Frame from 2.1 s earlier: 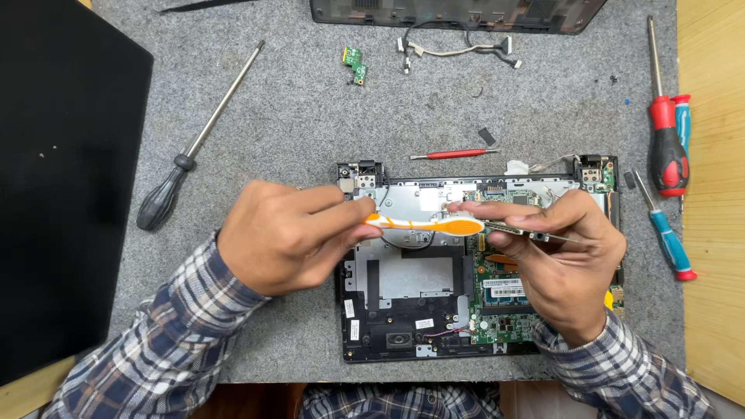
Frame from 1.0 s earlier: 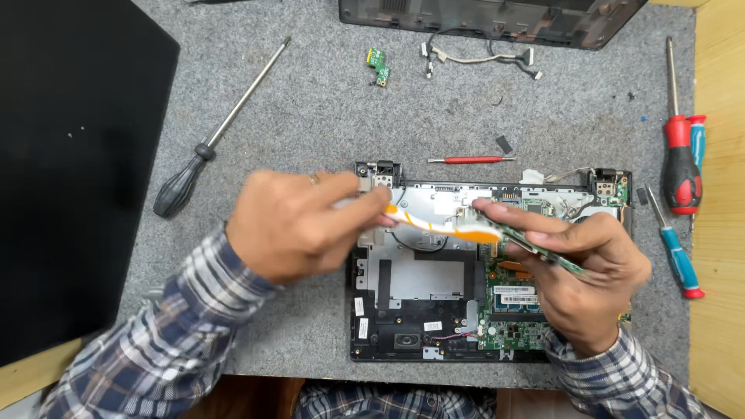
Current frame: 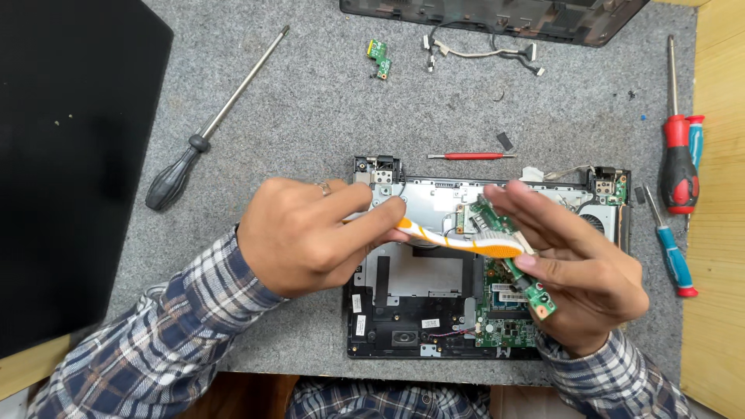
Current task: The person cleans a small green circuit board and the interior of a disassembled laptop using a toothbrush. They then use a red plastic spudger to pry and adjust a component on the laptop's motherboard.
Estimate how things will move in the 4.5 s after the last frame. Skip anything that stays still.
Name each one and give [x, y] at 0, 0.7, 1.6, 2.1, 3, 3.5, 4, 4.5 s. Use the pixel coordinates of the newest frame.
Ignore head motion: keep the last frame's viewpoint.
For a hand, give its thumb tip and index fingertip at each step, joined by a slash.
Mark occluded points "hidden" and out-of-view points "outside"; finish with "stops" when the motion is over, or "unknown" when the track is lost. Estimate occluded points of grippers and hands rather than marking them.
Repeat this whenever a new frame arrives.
orange and white toothbrush: [431, 237] [437, 200] [453, 243] [453, 244] [431, 195] [433, 206] [370, 115] [439, 207]
long green circuit board with ports: [514, 258] [453, 282] [486, 195] [489, 209] [501, 205] [504, 210] [510, 212] [465, 245]
left hand: [403, 230]/[391, 208] [432, 268]/[399, 274] [415, 238]/[427, 223] [403, 235]/[428, 224] [391, 192]/[399, 179] [381, 210]/[417, 192] [339, 134]/[345, 123] [437, 259]/[410, 261]
right hand: [516, 269]/[527, 269] [455, 279]/[458, 283] [490, 232]/[475, 246] [493, 249]/[466, 251] [504, 241]/[479, 250] [506, 242]/[480, 249] [515, 244]/[490, 256] [477, 260]/[470, 245]

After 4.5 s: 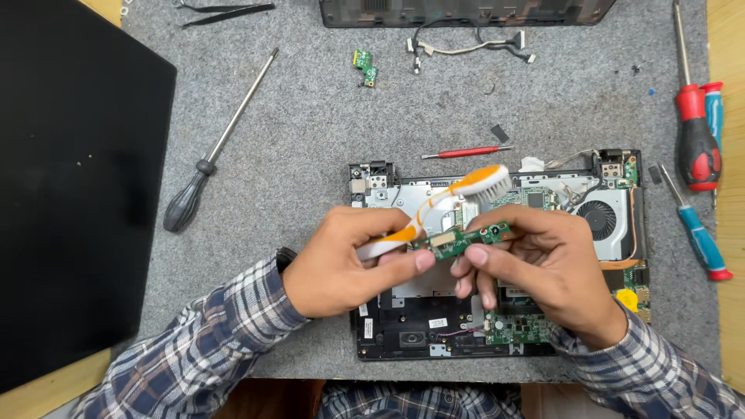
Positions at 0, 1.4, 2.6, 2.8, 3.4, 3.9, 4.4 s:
orange and white toothbrush: [428, 205] [429, 235] [318, 98] [285, 66] [362, 210] [371, 199] [439, 261]
long green circuit board with ports: [459, 241] [476, 226] [507, 211] [519, 186] [527, 158] [526, 160] [545, 192]
left hand: [429, 256]/[404, 261] [391, 228]/[390, 217] [296, 116]/[284, 121] [268, 110]/[257, 117] [310, 202]/[329, 213] [320, 191]/[336, 194] [413, 250]/[406, 225]
right hand: [473, 254]/[466, 240] [474, 252]/[476, 224] [503, 240]/[518, 207] [507, 213]/[520, 192] [512, 183]/[530, 164] [513, 187]/[533, 168] [528, 211]/[529, 196]

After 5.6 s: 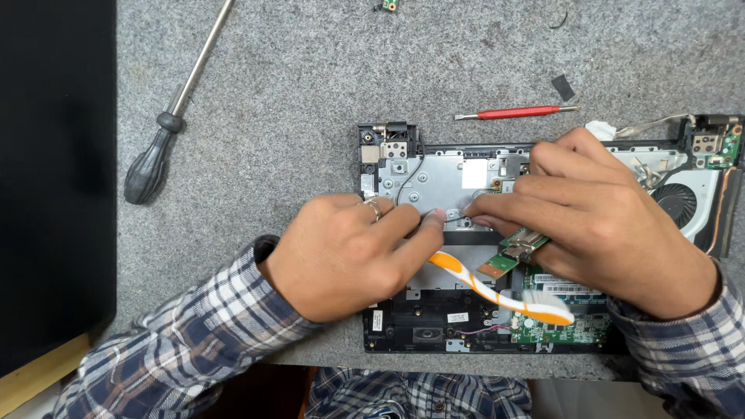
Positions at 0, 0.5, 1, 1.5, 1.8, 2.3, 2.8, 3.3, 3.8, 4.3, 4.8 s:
orange and white toothbrush: [471, 279] [448, 267] [504, 215] [527, 176] [537, 179] [496, 150] [514, 224] [523, 241] [512, 260] [475, 166] [400, 129]
long green circuit board with ports: [514, 251] [511, 252] [626, 158] [617, 143] [622, 143] [604, 154] [615, 139] [610, 144] [613, 148] [628, 146] [629, 173]
thin black and grey antenna wires: [421, 216] [426, 221] hidden hidden hidden [441, 228] [455, 223] [469, 219] [483, 214] [439, 193] [386, 168]
left hand: [425, 231]/[433, 223] [390, 222]/[406, 214] [436, 214]/[459, 191] [463, 196]/[464, 180] [465, 199]/[470, 180] [435, 173]/[447, 158] [453, 218]/[469, 197] [444, 222]/[472, 201] [468, 238]/[463, 214] [439, 189]/[426, 185] [377, 184]/[360, 187]
right hand: [494, 206]/[477, 197] [537, 193]/[486, 201] [535, 146]/[534, 152] [535, 146]/[531, 149] [541, 142]/[532, 146] [533, 147]/[530, 133] [541, 139]/[537, 140] [536, 145]/[534, 140] [537, 148]/[536, 148] [546, 151]/[535, 151] [538, 157]/[527, 159]

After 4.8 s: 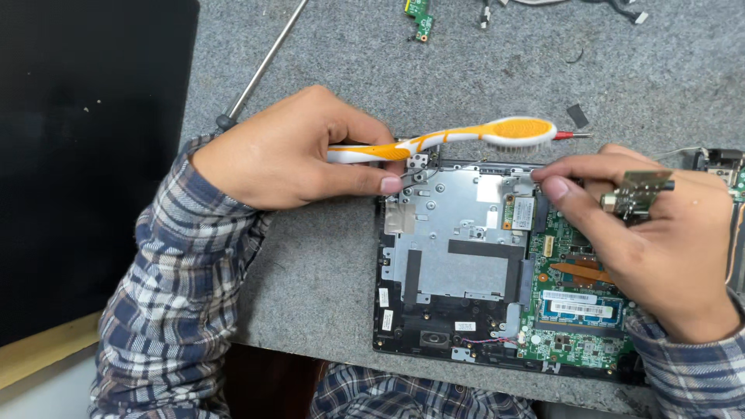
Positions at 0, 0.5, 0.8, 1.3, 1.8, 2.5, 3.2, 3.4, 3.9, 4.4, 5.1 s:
orange and white toothbrush: [425, 141] [395, 252] [401, 42] [368, 4] [338, 3] [446, 43] [489, 123] [482, 96] [474, 92] [320, 357] [320, 243]
long green circuit board with ports: [638, 196] [630, 219] [635, 214] [634, 212] [610, 222] [666, 205] [648, 200] [648, 197] [716, 157] [714, 168] [693, 173]
thin black and grey antenna wires: [410, 175] [399, 270] [421, 139] [426, 104] [415, 103] [463, 127] [497, 137] [548, 97] [463, 142] [493, 184] [493, 184]
left hand: [401, 187]/[386, 190] [367, 234]/[376, 233] [413, 106]/[422, 104] [402, 58]/[409, 60] [395, 38]/[389, 51] [460, 124]/[477, 88] [466, 141]/[449, 135] [461, 125]/[424, 131] [462, 129]/[429, 133] [395, 377]/[402, 393] [367, 271]/[372, 276]
right hand: [552, 176]/[541, 178] [535, 196]/[527, 196] [540, 196]/[531, 196] [543, 197]/[537, 196] [526, 204]/[521, 198] [567, 183]/[557, 184] [557, 181]/[549, 179] [558, 178]/[547, 180] [608, 140]/[596, 146] [607, 152]/[590, 152] [596, 155]/[592, 138]

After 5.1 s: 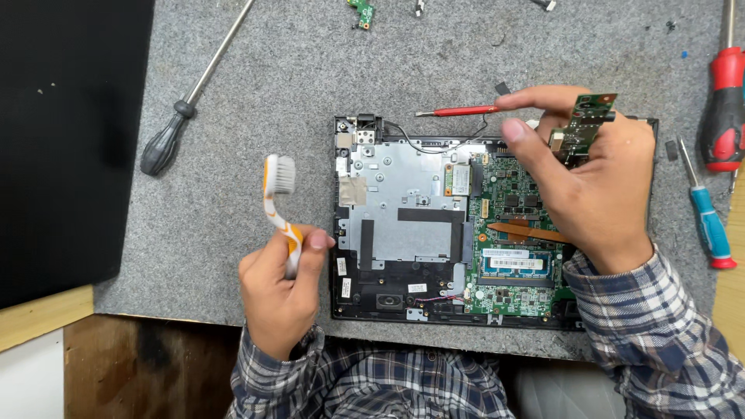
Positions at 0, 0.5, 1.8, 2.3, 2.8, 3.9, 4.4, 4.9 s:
orange and white toothbrush: [274, 215] [312, 221] [302, 207] [293, 189] [267, 172] [291, 181] [292, 185] [341, 224]
long green circuit board with ports: [582, 128] [556, 141] [539, 124] [514, 135] [508, 138] [507, 138] [503, 138] [498, 142]
left hand: [319, 239]/[326, 246] [333, 242]/[337, 246] [284, 230]/[274, 194] [251, 209]/[275, 190] [237, 185]/[248, 179] [242, 192]/[273, 173] [264, 194]/[269, 186] [290, 230]/[320, 219]
right hand: [506, 118]/[504, 104] [511, 158]/[518, 148] [510, 132]/[499, 126] [488, 146]/[480, 146] [485, 144]/[476, 147] [480, 142]/[477, 147] [480, 143]/[472, 144] [478, 149]/[468, 145]

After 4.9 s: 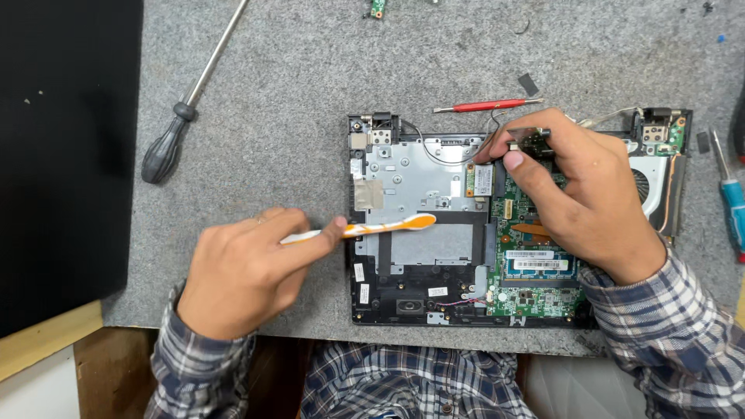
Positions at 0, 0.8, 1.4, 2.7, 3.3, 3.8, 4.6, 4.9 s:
orange and white toothbrush: [361, 229] [306, 148] [312, 138] [311, 181] [302, 160] [280, 132] [317, 153] [308, 147]
long green circuit board with ports: [531, 142] [527, 145] [524, 150] [535, 147] [535, 149] [530, 147] [560, 121] [562, 119]
thin black and grey antenna wires: [445, 162] [445, 162] [445, 162] [445, 162] [445, 162] [445, 162] [445, 162] [451, 130]
left hand: [308, 237]/[339, 225] [274, 152]/[266, 155] [289, 143]/[273, 143] [274, 180]/[283, 190] [257, 154]/[268, 166] [238, 130]/[253, 131] [259, 151]/[293, 138] [263, 156]/[285, 144]
right hand: [510, 150]/[497, 145] [506, 153]/[496, 151] [504, 157]/[490, 155] [512, 159]/[501, 147] [516, 159]/[504, 150] [508, 152]/[497, 147] [536, 130]/[522, 130] [539, 129]/[524, 133]

